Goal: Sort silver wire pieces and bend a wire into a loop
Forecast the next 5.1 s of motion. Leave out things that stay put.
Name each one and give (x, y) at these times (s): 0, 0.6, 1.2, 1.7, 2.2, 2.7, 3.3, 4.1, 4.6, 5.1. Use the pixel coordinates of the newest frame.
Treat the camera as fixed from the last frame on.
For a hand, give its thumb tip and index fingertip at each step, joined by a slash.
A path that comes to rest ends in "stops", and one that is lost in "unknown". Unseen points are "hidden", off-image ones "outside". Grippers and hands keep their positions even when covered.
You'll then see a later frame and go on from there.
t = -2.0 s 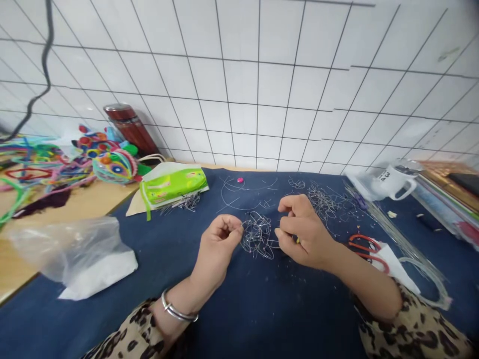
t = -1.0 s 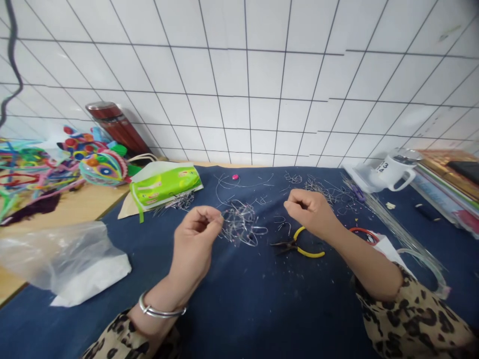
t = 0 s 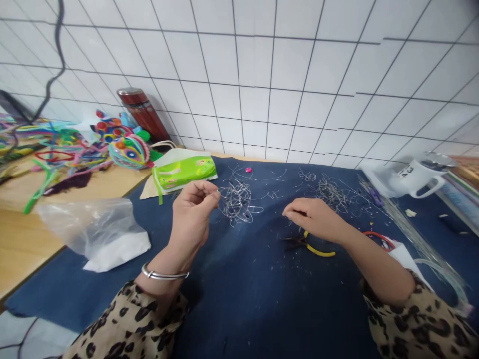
tangled bundle of silver wire: (237, 201) (265, 221) (266, 223) (268, 224) (267, 222) (265, 223) (262, 224) (260, 244) (261, 240) (261, 240)
left hand: (220, 193)/(214, 189) (254, 223)/(254, 221) (259, 231)/(261, 226) (261, 229)/(264, 228) (262, 229)/(266, 229) (264, 229)/(266, 232) (249, 219)/(250, 223) (254, 219)/(252, 225) (250, 214)/(251, 220) (250, 216)/(252, 219)
right hand: (291, 214)/(286, 220) (282, 226)/(275, 216) (273, 225)/(269, 219) (274, 227)/(271, 221) (273, 228)/(266, 225) (272, 228)/(267, 227) (281, 222)/(273, 218) (275, 228)/(262, 219) (276, 231)/(263, 229) (279, 228)/(265, 228)

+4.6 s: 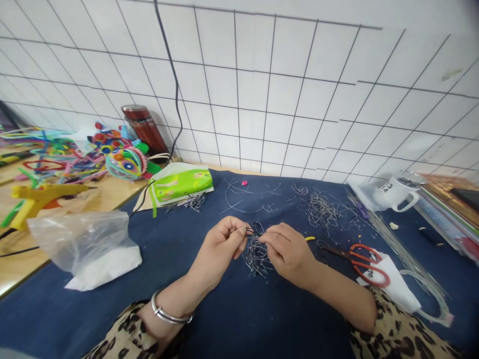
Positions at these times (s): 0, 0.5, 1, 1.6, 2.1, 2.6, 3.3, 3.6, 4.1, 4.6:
tangled bundle of silver wire: (257, 252) (257, 252) (260, 253) (262, 265) (260, 264) (263, 261) (258, 257) (259, 255) stops
left hand: (247, 227)/(248, 232) (247, 228)/(248, 232) (253, 233)/(256, 238) (254, 243)/(255, 249) (254, 242)/(254, 247) (258, 247)/(262, 243) (260, 242)/(255, 245) (260, 244)/(258, 246) (259, 246)/(258, 242) (257, 247)/(264, 243)
right hand: (271, 243)/(259, 241) (274, 240)/(261, 240) (273, 240)/(265, 239) (275, 249)/(272, 249) (263, 249)/(261, 249) (269, 247)/(265, 251) (267, 245)/(263, 252) (269, 247)/(266, 255) stops

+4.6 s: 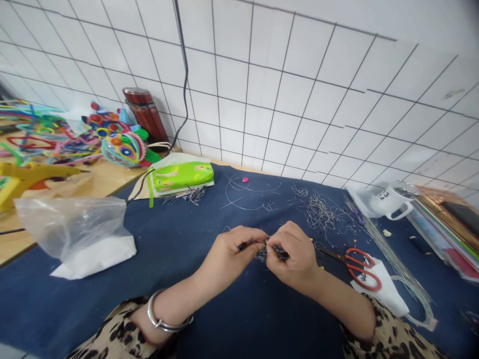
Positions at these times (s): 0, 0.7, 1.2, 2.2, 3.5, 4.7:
left hand: (261, 246)/(268, 241) (259, 243)/(261, 240) (262, 240)/(263, 230) (256, 244)/(259, 247) (255, 247)/(258, 253) (257, 242)/(265, 243)

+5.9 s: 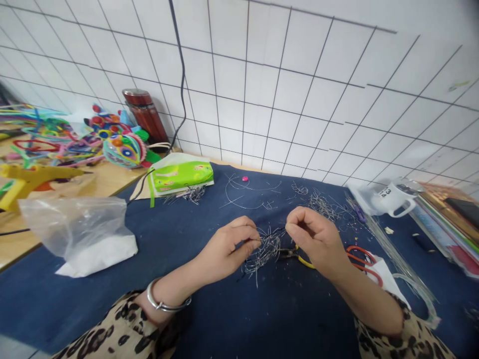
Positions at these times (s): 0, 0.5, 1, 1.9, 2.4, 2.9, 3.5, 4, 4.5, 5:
tangled bundle of silver wire: (263, 251) (260, 259) (259, 256) (256, 231) (256, 233) (253, 238) (257, 233) (262, 228) (265, 216) (267, 211)
left hand: (257, 242)/(261, 246) (262, 247)/(266, 247) (259, 247)/(264, 251) (247, 222)/(252, 222) (248, 220)/(253, 223) (244, 216)/(250, 216) (248, 218)/(253, 212) (257, 238)/(268, 224) (253, 229)/(251, 231) (252, 221)/(248, 214)
right hand: (287, 227)/(290, 235) (265, 243)/(266, 247) (268, 251)/(272, 258) (279, 232)/(273, 230) (271, 245)/(270, 242) (268, 254)/(268, 255) (276, 237)/(273, 239) (276, 233)/(274, 236) (284, 228)/(282, 232) (286, 227)/(286, 231)

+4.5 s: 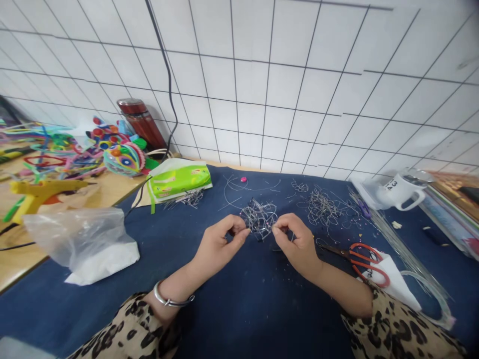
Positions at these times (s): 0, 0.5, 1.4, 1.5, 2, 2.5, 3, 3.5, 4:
tangled bundle of silver wire: (259, 218) (261, 213) (262, 218) (262, 219) (261, 218) (258, 218) (259, 217) (260, 203) (262, 202)
left hand: (247, 232)/(245, 234) (246, 224)/(242, 216) (244, 223)/(239, 229) (243, 222)/(241, 228) (246, 226)/(243, 226) (244, 224)/(241, 221) (243, 223)/(233, 210) (246, 213)/(241, 201) (248, 211)/(245, 204)
right hand: (279, 230)/(277, 234) (281, 228)/(281, 232) (286, 222)/(285, 226) (286, 222)/(285, 226) (282, 228)/(282, 233) (276, 232)/(277, 238) (272, 230)/(271, 233) (274, 212)/(273, 214) (276, 208)/(276, 211)

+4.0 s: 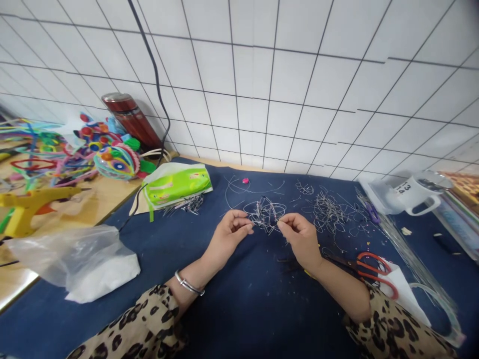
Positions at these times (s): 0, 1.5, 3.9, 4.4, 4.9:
tangled bundle of silver wire: (266, 215) (265, 220) (252, 245) (252, 252) (247, 245)
left hand: (251, 225)/(247, 216) (266, 246)/(270, 236) (249, 239)/(247, 235) (251, 246)/(254, 246) (245, 236)/(245, 242)
right hand: (282, 223)/(281, 225) (274, 245)/(264, 239) (368, 279)/(364, 281) (257, 242)/(256, 243) (259, 241)/(257, 246)

